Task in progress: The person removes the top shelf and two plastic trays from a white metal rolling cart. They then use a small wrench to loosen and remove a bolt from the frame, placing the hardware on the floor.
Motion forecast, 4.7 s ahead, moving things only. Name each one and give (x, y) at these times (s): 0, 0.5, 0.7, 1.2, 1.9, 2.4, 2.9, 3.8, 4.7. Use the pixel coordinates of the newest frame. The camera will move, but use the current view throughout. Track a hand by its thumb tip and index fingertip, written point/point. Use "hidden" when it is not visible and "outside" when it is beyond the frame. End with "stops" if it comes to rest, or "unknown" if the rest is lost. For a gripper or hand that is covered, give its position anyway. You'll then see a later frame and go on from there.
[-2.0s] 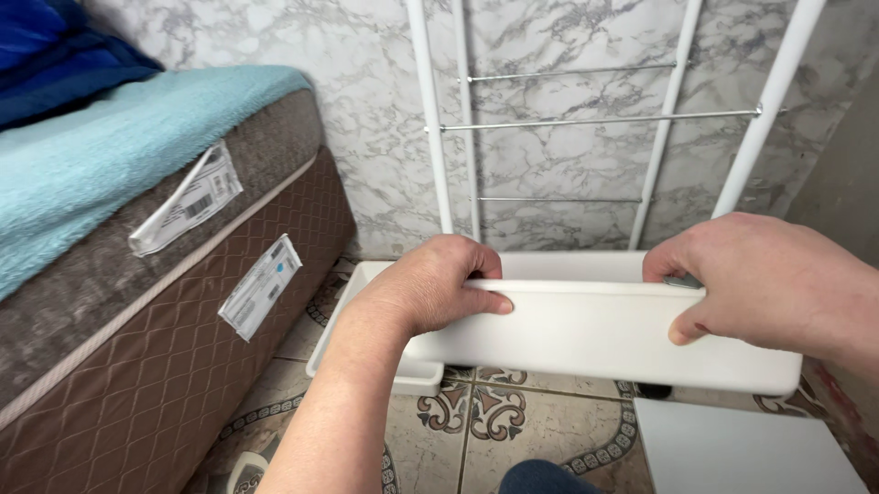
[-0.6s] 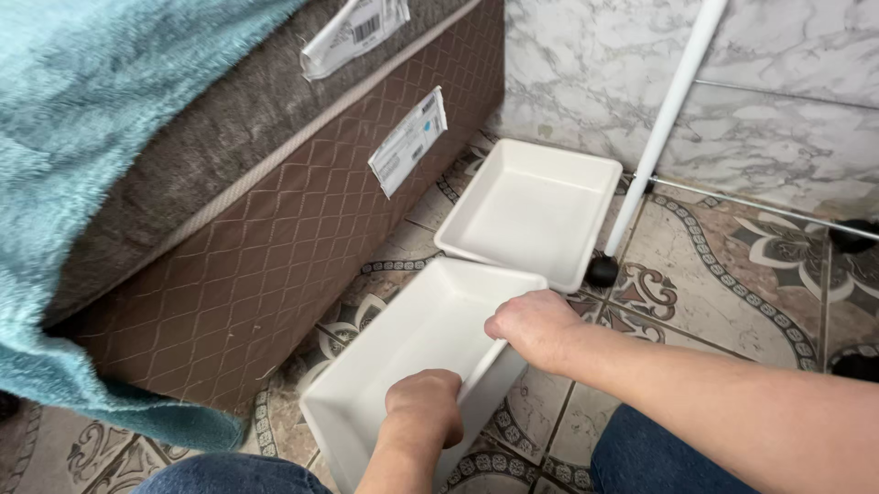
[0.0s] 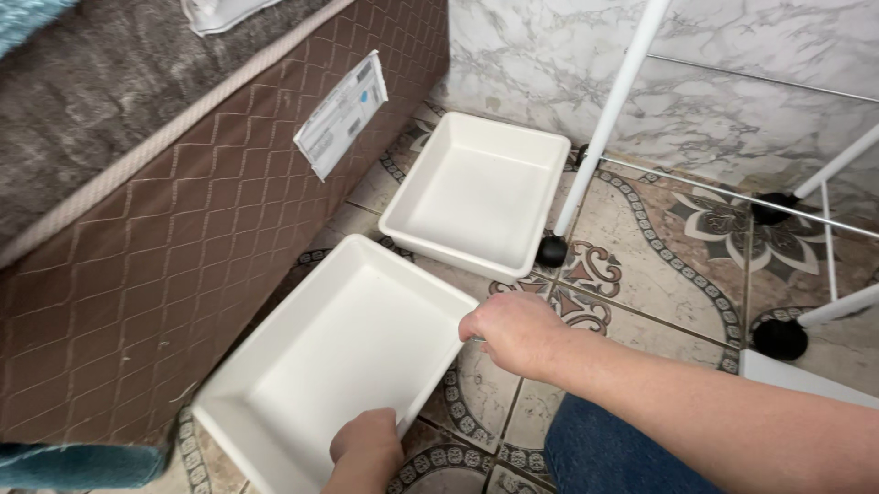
white plastic tray: (336, 370) (356, 338) (418, 210) stops
white metal rolling cart frame: (728, 144) (728, 144) (728, 144) (728, 144) (728, 144) outside outside hidden outside
left hand: (385, 443)/(389, 433) (430, 434)/(401, 414) (432, 386)/(397, 368) (527, 260)/(502, 248) outside outside outside outside outside
right hand: (488, 350)/(469, 343) (527, 340)/(508, 324) (526, 333)/(515, 314) (608, 256)/(650, 288) outside outside outside unknown

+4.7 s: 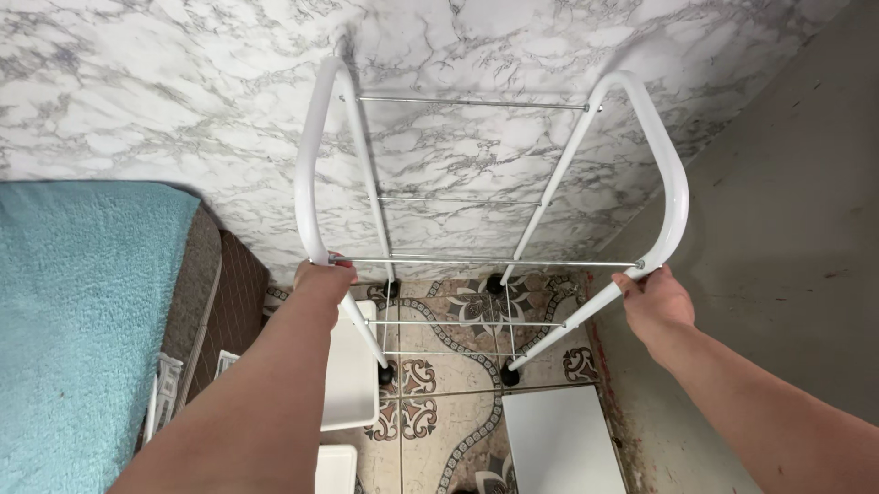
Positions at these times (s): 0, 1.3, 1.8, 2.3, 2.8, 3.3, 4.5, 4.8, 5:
white metal rolling cart frame: (467, 254) (483, 281) (483, 292) (455, 313) (477, 332) (492, 329) (473, 319) (466, 312) (464, 310)
left hand: (354, 274)/(348, 266) (478, 382)/(462, 357) (592, 435)/(578, 391) (631, 430)/(607, 385) (650, 473)/(613, 438) outside/(603, 471) (404, 385)/(388, 372) (373, 397)/(360, 377) (378, 405)/(357, 380)
right hand: (618, 277)/(638, 285) (668, 330)/(680, 331) (659, 351)/(668, 352) (624, 423)/(625, 408) (725, 368)/(721, 306) (756, 379)/(741, 328) (635, 415)/(605, 350) (615, 424)/(582, 349) (607, 422)/(578, 344)

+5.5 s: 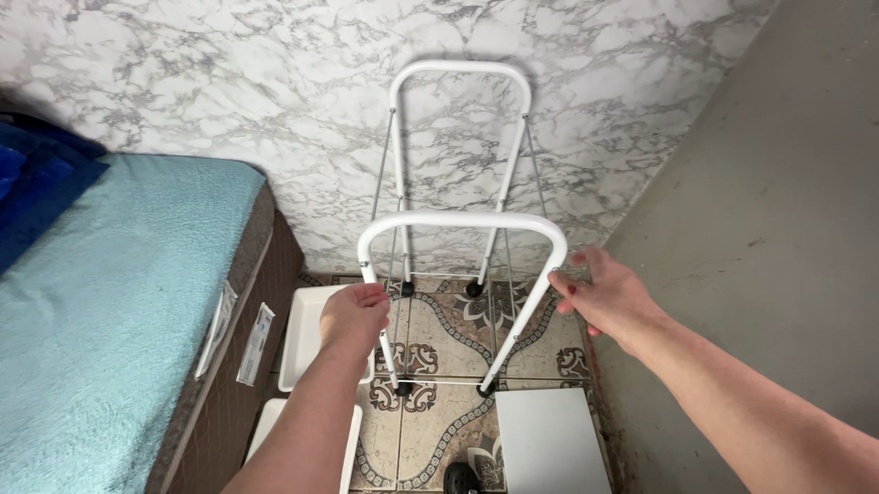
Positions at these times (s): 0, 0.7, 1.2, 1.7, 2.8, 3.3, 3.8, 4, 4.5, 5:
flat white shelf panel: (552, 443) (552, 443) (552, 443) (552, 443) (552, 443) (546, 404) (541, 400) (538, 389) (534, 366) (539, 404)
small metal wrench: (577, 272) hidden hidden hidden hidden hidden hidden hidden hidden (539, 337)
left hand: (386, 304)/(382, 289) (512, 379)/(503, 367) (592, 471)/(577, 467) (559, 469)/(550, 467) (526, 437)/(509, 417) (519, 455)/(504, 417) (512, 459)/(526, 426) (505, 430)/(519, 408) (508, 404)/(516, 385) (526, 363)/(529, 352)
right hand: (552, 276)/(571, 266) (628, 370)/(650, 389) (637, 482)/(632, 483) (628, 483)/(616, 476) (590, 471)/(578, 458) (585, 449)/(567, 432) (569, 443)/(538, 422) (557, 434)/(536, 405) (545, 391)/(531, 370) (531, 342)/(538, 336)

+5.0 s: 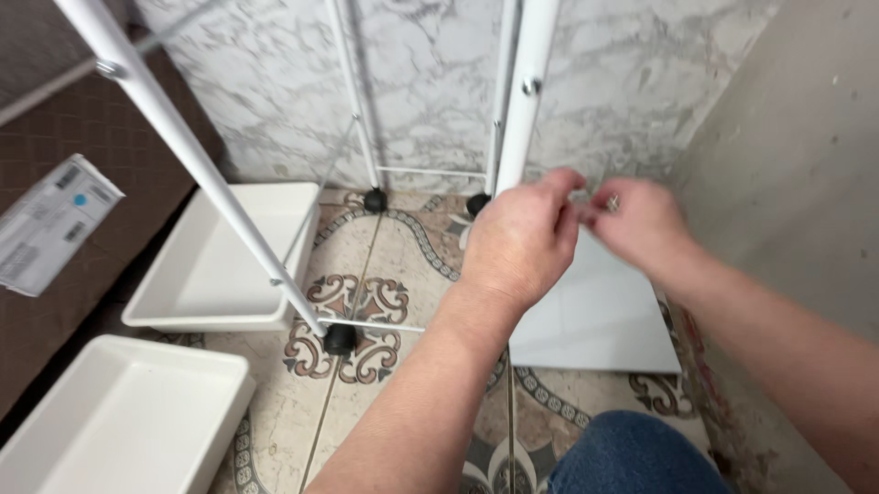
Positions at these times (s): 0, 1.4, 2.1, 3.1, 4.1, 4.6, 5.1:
white metal rolling cart frame: (371, 123) (310, 10) outside outside hidden hidden hidden
left hand: (569, 211)/(578, 183) (522, 10)/outside outside outside unknown
right hand: (581, 212)/(597, 205) outside outside outside unknown

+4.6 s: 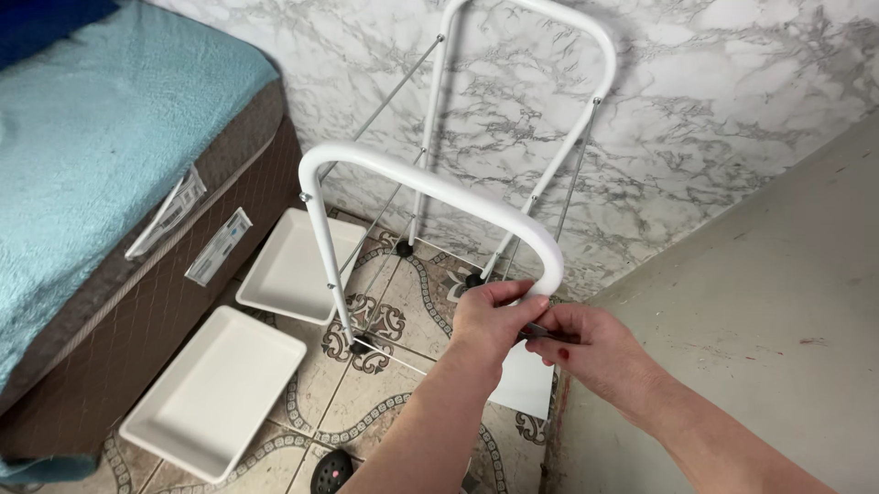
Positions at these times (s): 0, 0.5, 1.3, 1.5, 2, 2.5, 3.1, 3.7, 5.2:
white metal rolling cart frame: (439, 226) (434, 242) (434, 243) (433, 245) (427, 242) (431, 241) (428, 244) stops
small metal wrench: (552, 333) (564, 337) (562, 313) (565, 315) (562, 311) (562, 301) (550, 297) (541, 306) (527, 304)
left hand: (540, 302)/(532, 288) (495, 339)/(493, 346) (529, 319)/(511, 298) (534, 317)/(521, 298) (527, 314)/(512, 292) (527, 318)/(511, 296) (520, 307)/(511, 300) (520, 308)/(507, 299) (532, 322)/(511, 289)
right hand: (534, 346)/(538, 349) (550, 348)/(571, 357) (554, 321)/(551, 310) (560, 327)/(556, 315) (561, 319)/(558, 309) (558, 311)/(559, 302) (546, 308)/(552, 297) (540, 318)/(565, 340) (535, 323)/(538, 318)

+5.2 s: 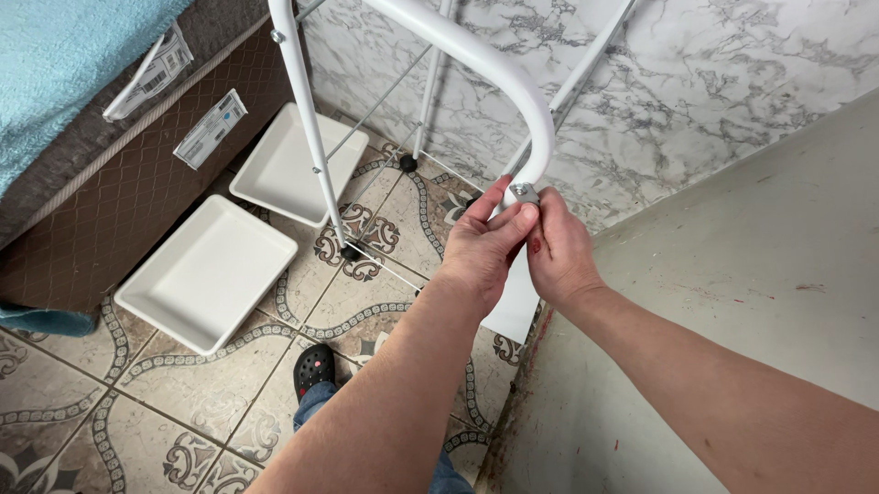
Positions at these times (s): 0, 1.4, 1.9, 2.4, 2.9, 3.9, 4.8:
small metal wrench: (527, 195) (542, 179) (537, 188) (543, 200) (543, 193) (539, 188) (568, 184)
left hand: (530, 211)/(513, 178) (527, 209)/(511, 185) (525, 202)/(516, 187) (523, 200)/(517, 188) (523, 198)/(517, 188) (529, 195)/(524, 187) (543, 205)/(537, 186)
right hand: (533, 216)/(537, 211) (553, 171)/(561, 170) (544, 173)/(570, 168) (551, 208)/(574, 219) (554, 198)/(563, 206) (552, 195)/(570, 206) (577, 192)/(569, 184)

